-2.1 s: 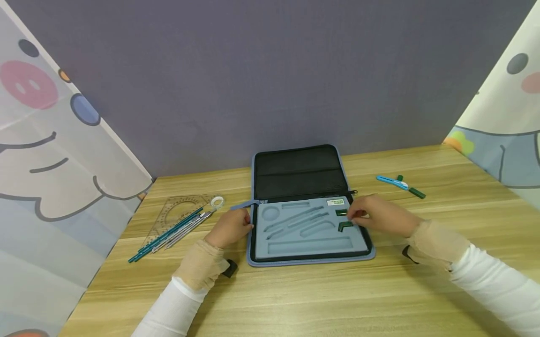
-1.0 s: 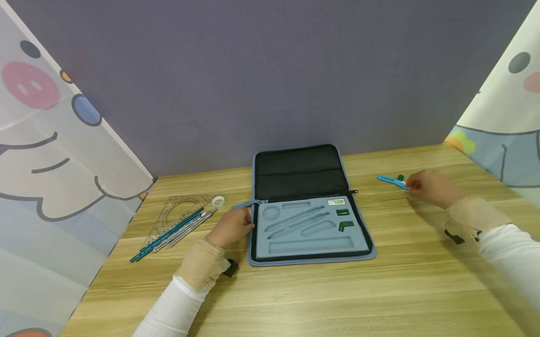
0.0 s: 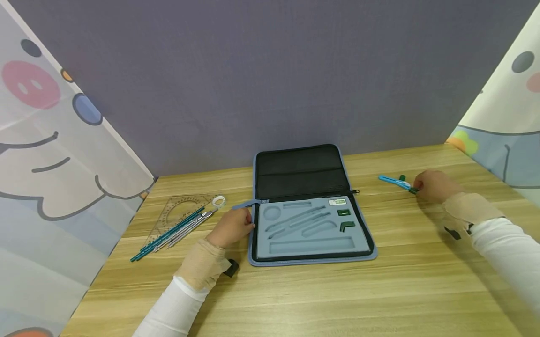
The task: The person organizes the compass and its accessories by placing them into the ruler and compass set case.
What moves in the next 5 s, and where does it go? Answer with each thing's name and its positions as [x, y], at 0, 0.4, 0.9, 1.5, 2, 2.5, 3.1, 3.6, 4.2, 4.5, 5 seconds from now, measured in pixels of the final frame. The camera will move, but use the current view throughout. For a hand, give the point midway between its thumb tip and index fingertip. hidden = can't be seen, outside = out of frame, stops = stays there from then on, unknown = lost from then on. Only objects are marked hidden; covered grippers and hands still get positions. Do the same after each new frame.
long dark green lead case: hidden [409, 191] [393, 194] [367, 195] [345, 196] [327, 197] [312, 200] [302, 204] [292, 202] [287, 203] [286, 205]

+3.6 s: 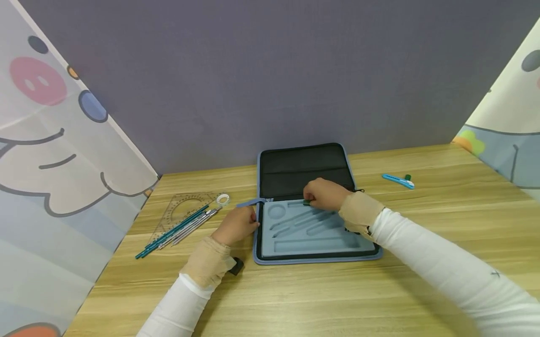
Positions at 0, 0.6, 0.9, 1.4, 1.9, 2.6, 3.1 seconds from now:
long dark green lead case: [307, 203] [297, 201] stops
right hand: [310, 205] [300, 203] [295, 205] [294, 205] [296, 205] [293, 205] [304, 201]

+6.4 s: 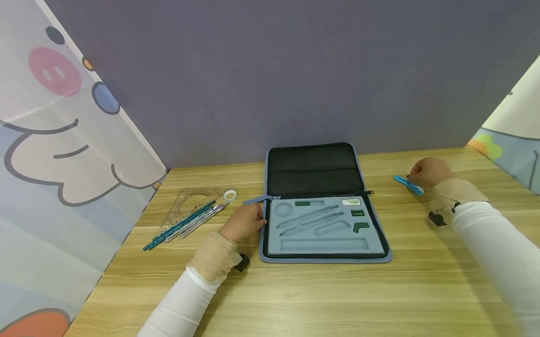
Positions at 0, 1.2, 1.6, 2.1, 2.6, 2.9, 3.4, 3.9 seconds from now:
small dark green cap piece: [408, 177] [330, 192] [320, 198] [314, 202] stops
right hand: [415, 180] [335, 195] [324, 203] [318, 206] stops

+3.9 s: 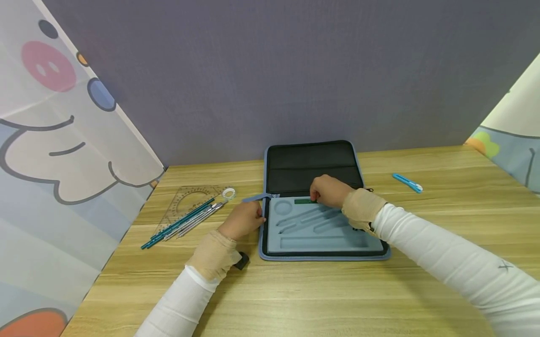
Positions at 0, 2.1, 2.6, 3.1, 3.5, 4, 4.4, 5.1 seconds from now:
blue utility knife: [408, 183] [408, 183] [402, 183] [396, 184] [390, 184] [366, 190] [355, 200] [338, 217]
right hand: [317, 202] [418, 184] unknown

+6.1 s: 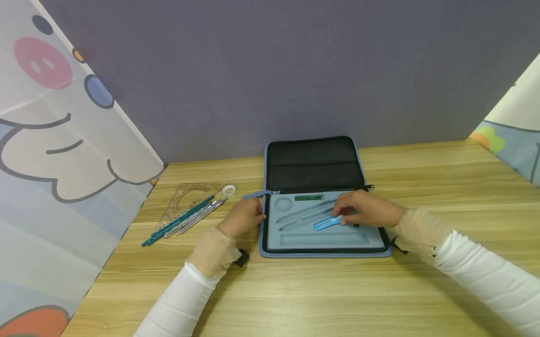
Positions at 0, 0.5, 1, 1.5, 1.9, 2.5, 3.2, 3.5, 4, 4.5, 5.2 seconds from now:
left hand: [261, 219] [261, 219] [261, 218] [261, 219] [261, 219] [261, 219] [261, 220] [261, 220] [262, 221] [227, 198] [230, 189]
right hand: [340, 225] [340, 224] [339, 225] [339, 225] [340, 225] [358, 200] [376, 207] stops

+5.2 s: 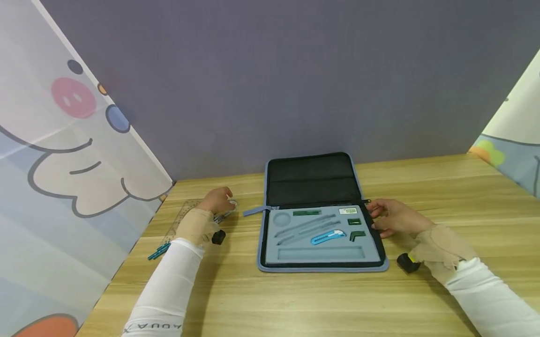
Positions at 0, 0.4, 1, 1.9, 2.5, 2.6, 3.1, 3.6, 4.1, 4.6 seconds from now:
small white tape roll: [233, 204] [233, 203] [239, 200] [272, 206] [283, 216] stops
left hand: [231, 203] [232, 204] [237, 201] [273, 209] [285, 220] [285, 221] [286, 221] [286, 222] [286, 222] [274, 215]

